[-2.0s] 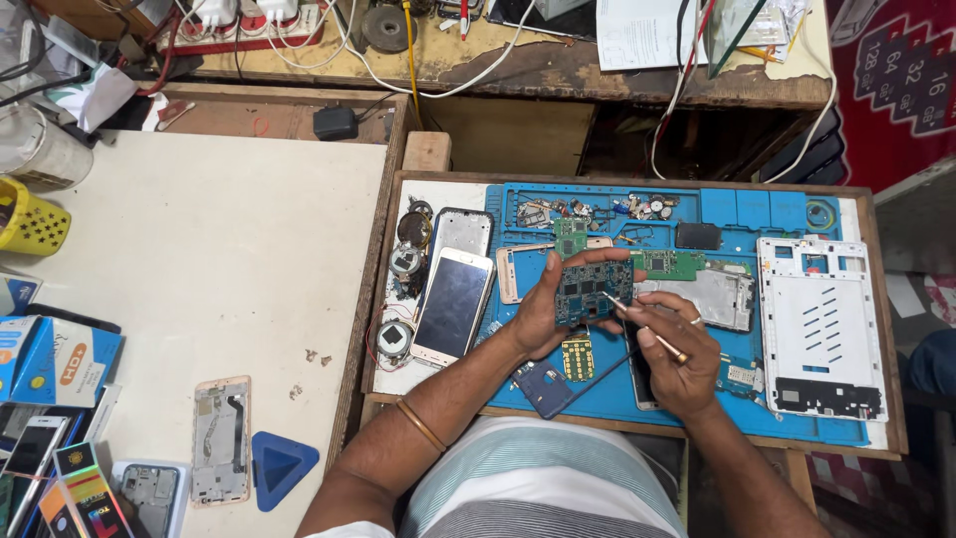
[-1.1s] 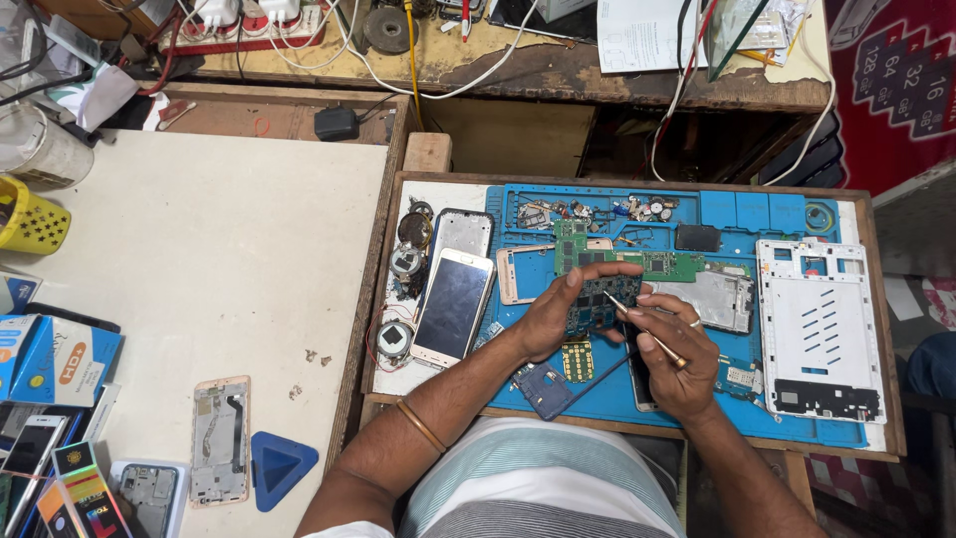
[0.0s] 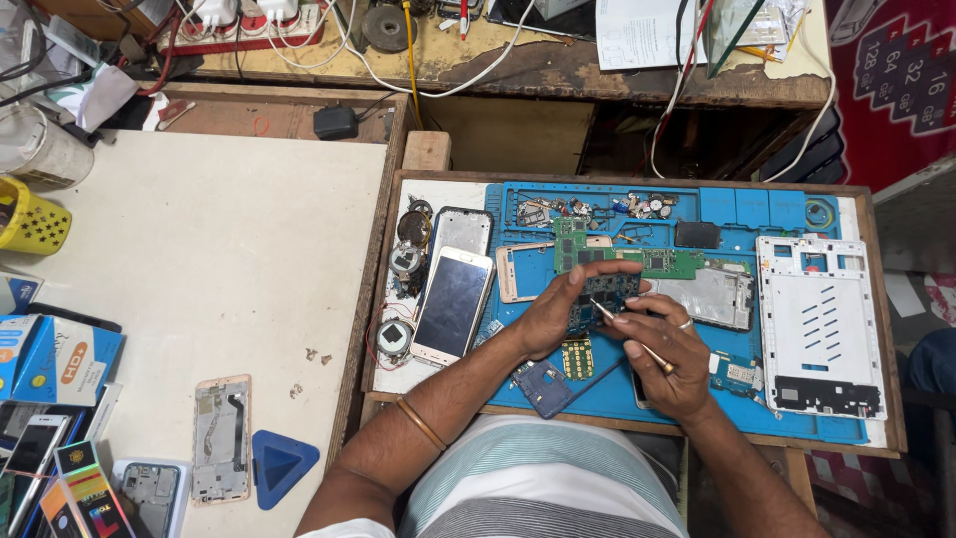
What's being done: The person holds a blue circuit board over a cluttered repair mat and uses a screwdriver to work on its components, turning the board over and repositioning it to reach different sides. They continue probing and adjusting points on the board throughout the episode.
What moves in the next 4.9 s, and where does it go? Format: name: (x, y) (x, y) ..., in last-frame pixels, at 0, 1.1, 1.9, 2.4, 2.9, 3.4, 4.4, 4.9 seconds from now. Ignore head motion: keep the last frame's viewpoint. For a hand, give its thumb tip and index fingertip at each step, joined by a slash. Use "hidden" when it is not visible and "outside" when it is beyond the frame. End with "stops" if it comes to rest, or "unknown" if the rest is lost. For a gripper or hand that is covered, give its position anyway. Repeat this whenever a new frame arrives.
left hand: (572, 268)/(635, 269) (565, 271)/(638, 281) (569, 265)/(632, 271) (568, 271)/(629, 270) (576, 280)/(630, 274) (563, 268)/(627, 272) (576, 273)/(629, 273) (592, 304)/(625, 268)

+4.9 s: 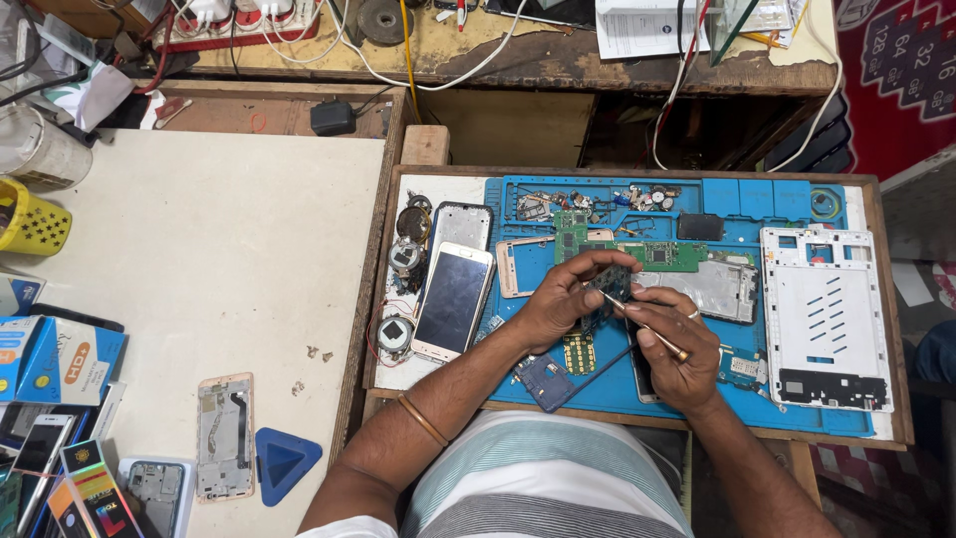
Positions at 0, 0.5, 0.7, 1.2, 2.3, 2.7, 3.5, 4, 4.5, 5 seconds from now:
left hand: (594, 298)/(628, 261) (596, 301)/(627, 255) (589, 297)/(626, 251) (573, 275)/(633, 261) (570, 267)/(635, 267) (559, 253)/(632, 262) (559, 254)/(632, 264) (558, 253)/(631, 261) (562, 257)/(634, 268) (575, 267)/(635, 273)

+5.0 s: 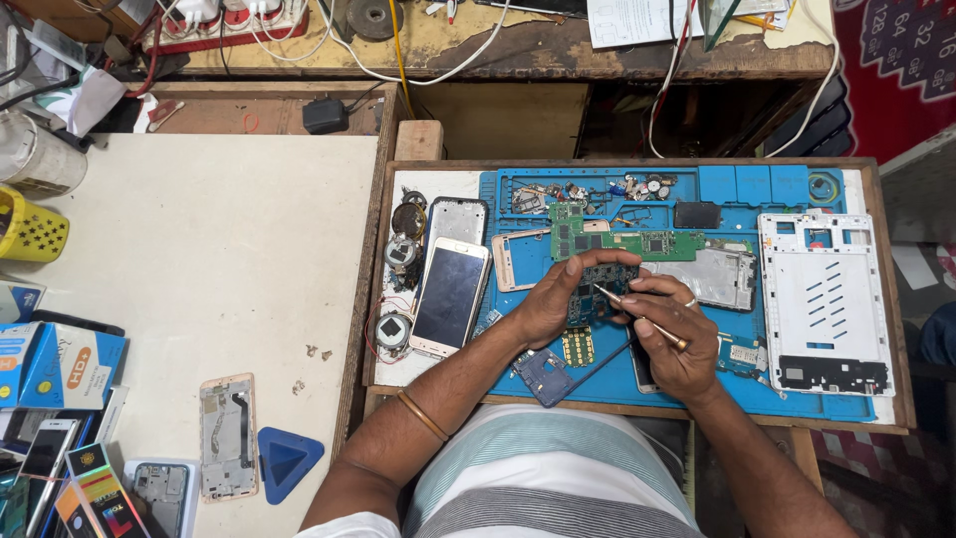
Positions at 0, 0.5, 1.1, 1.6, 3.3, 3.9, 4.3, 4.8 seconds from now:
blue circuit board: (602, 293) (600, 291) (601, 290) (596, 283) (608, 319) (615, 279) (632, 259) (620, 272)
thin metal screwdriver: (639, 315) (644, 311) (639, 315) (683, 289) (661, 314) (668, 283) (690, 285) (681, 290)
left hand: (572, 259)/(633, 263) (566, 258)/(633, 263) (569, 261)/(630, 259) (552, 245)/(626, 244) unknown
right hand: (635, 323)/(625, 304) (639, 316)/(629, 298) (633, 321)/(626, 301) (673, 295)/(664, 278) (647, 328)/(645, 319) (656, 292)/(651, 281) (677, 274)/(669, 261) (662, 285)/(653, 271)

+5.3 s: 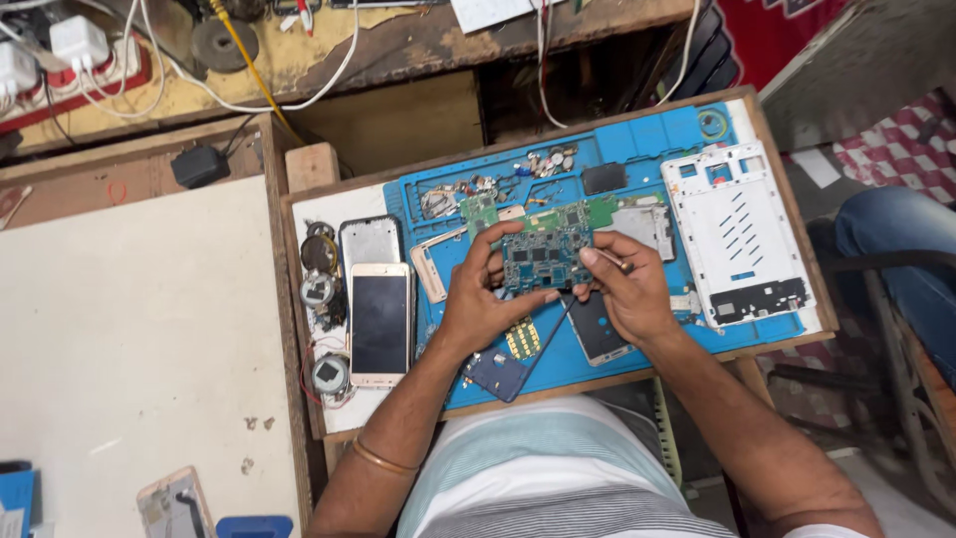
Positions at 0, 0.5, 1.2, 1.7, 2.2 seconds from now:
blue circuit board: (545, 259) (530, 241) (539, 243) (539, 245) (544, 252)
thin metal screwdriver: (609, 259) (591, 279) (578, 282) stops
left hand: (553, 300)/(523, 225) (542, 278)/(502, 212) (544, 283)/(513, 220) (544, 282)/(514, 220) (547, 286)/(524, 228)
right hand: (587, 256)/(575, 244) (590, 293)/(575, 272) (576, 293)/(559, 277) stops

